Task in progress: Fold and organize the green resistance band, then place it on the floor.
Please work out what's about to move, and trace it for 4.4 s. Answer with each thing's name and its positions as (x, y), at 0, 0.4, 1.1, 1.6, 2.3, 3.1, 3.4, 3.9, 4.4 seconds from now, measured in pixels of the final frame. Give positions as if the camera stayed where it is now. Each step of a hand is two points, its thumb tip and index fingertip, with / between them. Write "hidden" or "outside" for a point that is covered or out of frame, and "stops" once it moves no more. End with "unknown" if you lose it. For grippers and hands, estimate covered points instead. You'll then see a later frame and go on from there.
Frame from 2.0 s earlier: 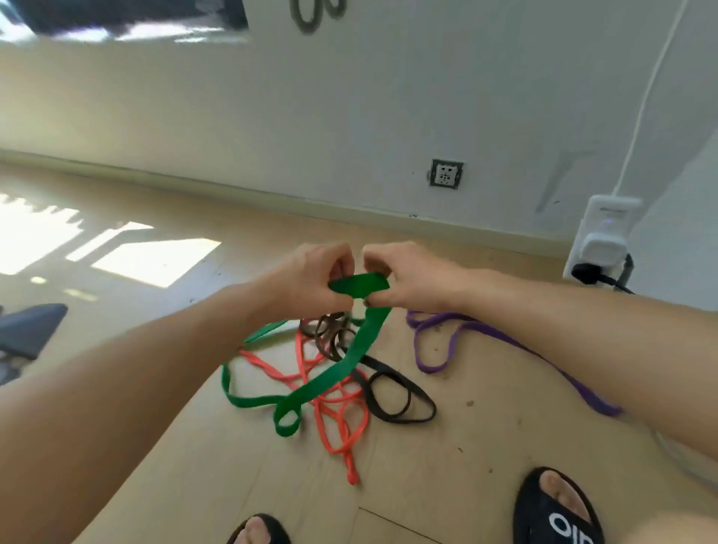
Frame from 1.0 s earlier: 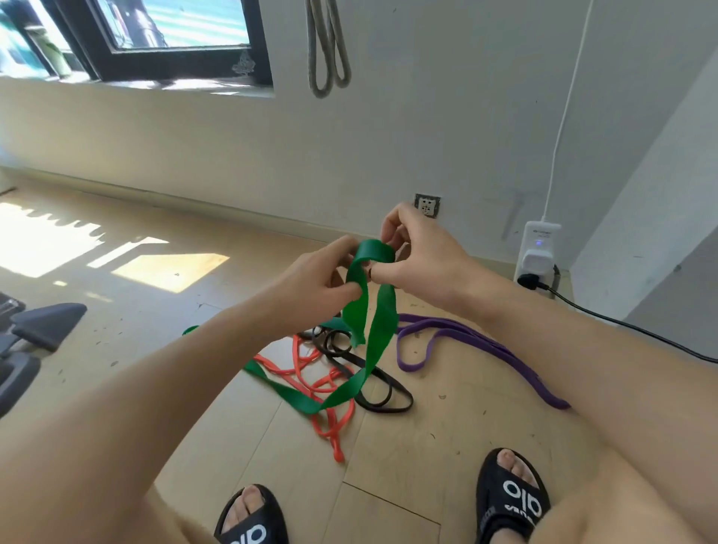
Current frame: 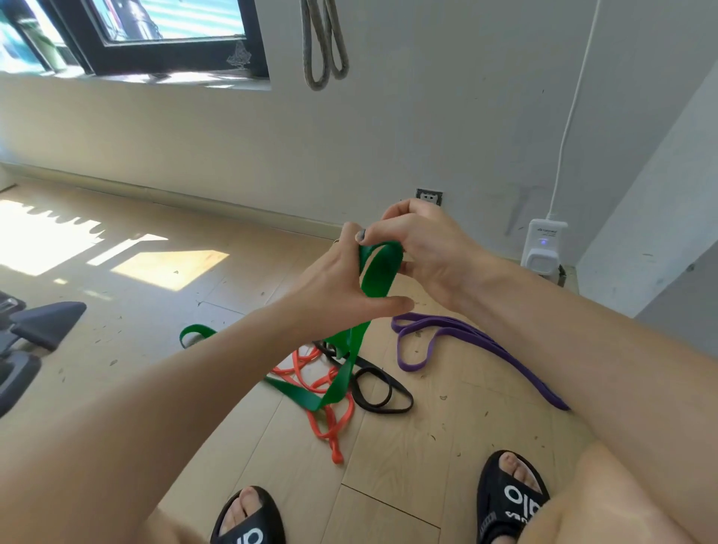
green resistance band: (357, 334) (352, 335) (320, 332) (329, 327) (338, 262) (353, 273) (354, 284) (348, 266) (351, 322)
left hand: (414, 302)/(378, 252) (379, 287)/(379, 277) (380, 288)/(359, 276) (385, 295)/(367, 283) (364, 278)/(352, 276) (375, 291)/(366, 287) (376, 308)/(375, 287) (360, 297)/(348, 281) (362, 299)/(351, 292)
right hand: (361, 239)/(377, 226) (359, 248)/(384, 231) (420, 246)/(433, 225) (348, 232)/(362, 256) (365, 221)/(382, 233) (354, 233)/(347, 238) (345, 234)/(355, 252) (370, 201)/(387, 200) (336, 240)/(356, 270)

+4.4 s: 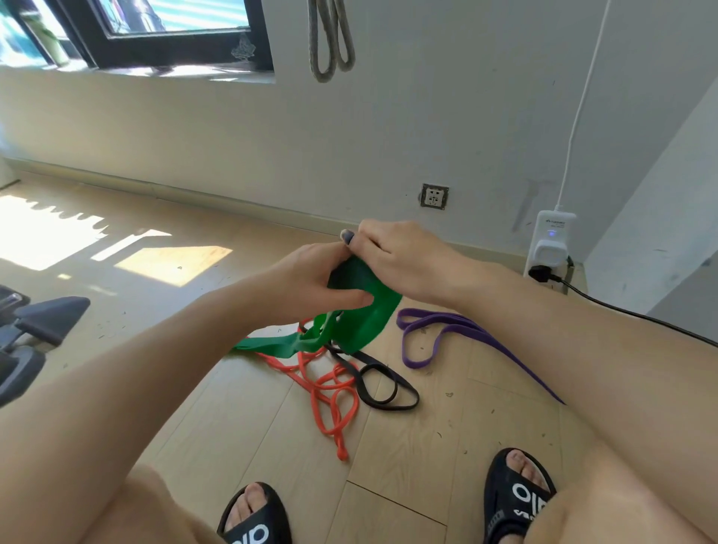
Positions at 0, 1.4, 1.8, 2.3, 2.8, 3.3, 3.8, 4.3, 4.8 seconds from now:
green resistance band: (361, 316) (354, 258) (356, 255) (353, 257) (357, 254) (362, 250) (366, 272) (356, 241) (345, 248)
left hand: (372, 293)/(361, 285) (379, 271)/(370, 271) (376, 290)/(364, 276) (353, 286)/(363, 274) (371, 285)/(360, 274) (366, 265)/(357, 272) (373, 253)/(368, 267) (368, 269)/(340, 269) (367, 268)/(353, 265)
right hand: (345, 233)/(366, 264) (342, 222)/(380, 245) (369, 203)/(403, 230) (369, 207)/(406, 225) (370, 214)/(404, 229) (383, 210)/(410, 236) (346, 226)/(370, 267) (375, 193)/(420, 225) (346, 216)/(374, 245)

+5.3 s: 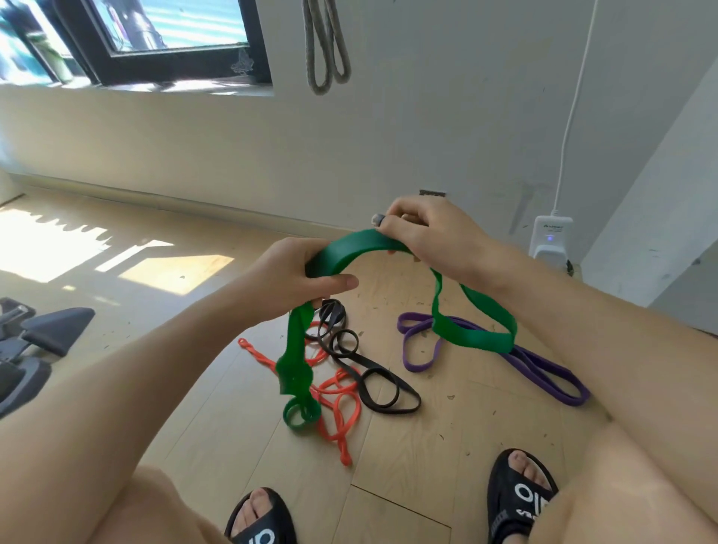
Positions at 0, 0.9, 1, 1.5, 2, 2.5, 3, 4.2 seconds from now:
green resistance band: (357, 243) (350, 252) (348, 244) (367, 260) (375, 251) (378, 247) (390, 240) (366, 278)
left hand: (358, 280)/(339, 281) (359, 279)/(338, 281) (362, 273)/(340, 274) (364, 273)/(360, 291) (367, 286)/(360, 284) (363, 289)/(352, 285) (346, 289)/(336, 284) (335, 306)/(346, 293)
right hand: (371, 215)/(379, 242) (367, 220)/(402, 253) (361, 208)/(384, 249) (355, 232)/(397, 246) (379, 210)/(412, 232) (385, 209)/(422, 230) (402, 199)/(431, 225) (353, 264)/(368, 266)

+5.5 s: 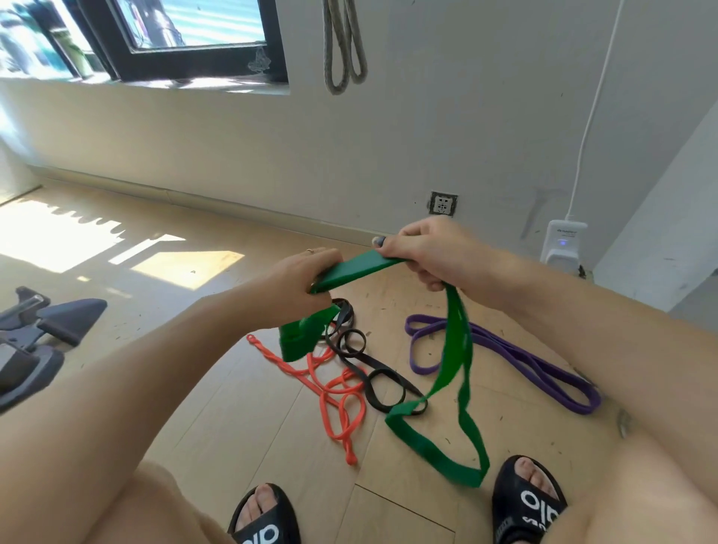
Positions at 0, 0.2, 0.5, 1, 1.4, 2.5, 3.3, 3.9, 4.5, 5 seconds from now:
green resistance band: (454, 314) (468, 319) (458, 319) (438, 341) (442, 342) (447, 336) (450, 327) (462, 330) (472, 331) (468, 332)
left hand: (332, 294)/(338, 285) (334, 299)/(337, 298) (342, 280)/(342, 293) (350, 318)/(347, 311) (350, 306)/(338, 309) (347, 325)/(349, 267) (327, 290)/(325, 284) (328, 307)/(320, 301) (312, 271)/(315, 281) (308, 281)/(309, 287)
right hand: (369, 243)/(392, 261) (380, 242)/(401, 258) (379, 244)/(396, 280) (349, 307)/(373, 303) (367, 309)/(378, 310) (389, 235)/(396, 238) (402, 241)/(396, 245) (411, 257)/(404, 262) (415, 268)/(412, 275) (414, 264)/(407, 271)

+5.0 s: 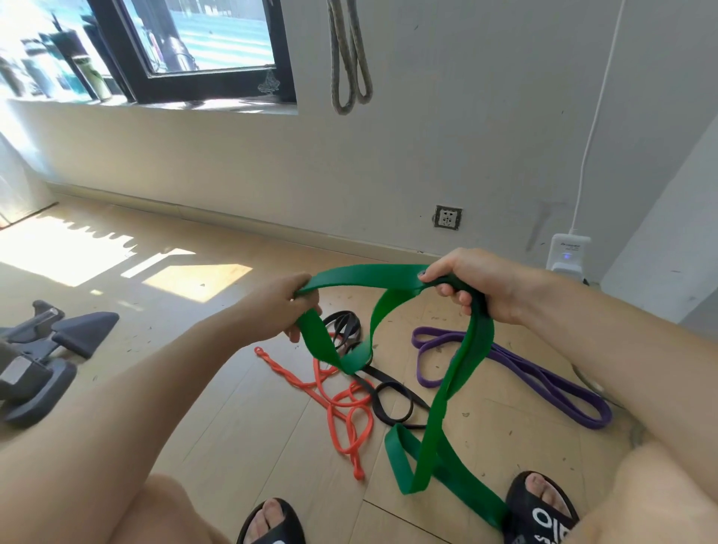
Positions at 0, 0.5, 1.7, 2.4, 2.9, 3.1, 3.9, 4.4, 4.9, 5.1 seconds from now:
green resistance band: (475, 345) (485, 341) (448, 361) (398, 279) (400, 289) (392, 284) (379, 280) (375, 269) (384, 268) (387, 267)
left hand: (317, 295)/(318, 301) (340, 314)/(324, 315) (372, 318)/(367, 306) (386, 327)/(385, 293) (383, 310)/(380, 298) (365, 298)/(362, 292) (364, 300)/(361, 290) (379, 317)/(376, 287) (388, 309)/(391, 290) (388, 301)/(386, 288)
right hand: (420, 279)/(413, 285) (436, 274)/(430, 277) (416, 340)/(412, 315) (407, 296)/(384, 265) (424, 308)/(403, 281) (430, 310)/(416, 281) (415, 300)/(393, 273) (390, 289)/(369, 254) (397, 287)/(379, 251) (405, 281)/(384, 248)

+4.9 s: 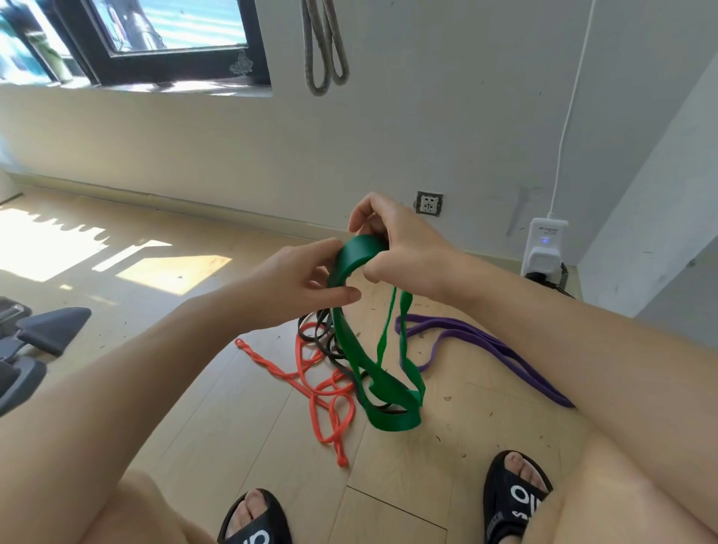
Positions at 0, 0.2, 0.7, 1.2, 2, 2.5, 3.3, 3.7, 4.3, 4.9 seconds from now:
green resistance band: (357, 251) (360, 250) (347, 248) (376, 325) (364, 324) (338, 327) (358, 316) (333, 337) (336, 343) (334, 308)
left hand: (361, 293)/(364, 274) (361, 285)/(359, 271) (362, 292)/(366, 259) (380, 292)/(372, 264) (382, 292)/(375, 236) (374, 302)/(364, 280) (378, 285)/(368, 253) (358, 294)/(354, 279) (357, 308)/(349, 271) (351, 325)/(357, 285)
right hand: (370, 270)/(351, 234) (378, 264)/(356, 230) (358, 268)/(338, 227) (361, 267)/(343, 224) (346, 259)/(335, 212) (345, 234)/(351, 194) (379, 200)/(392, 173) (394, 225)/(377, 196) (299, 236)/(337, 240) (354, 262)/(368, 252)

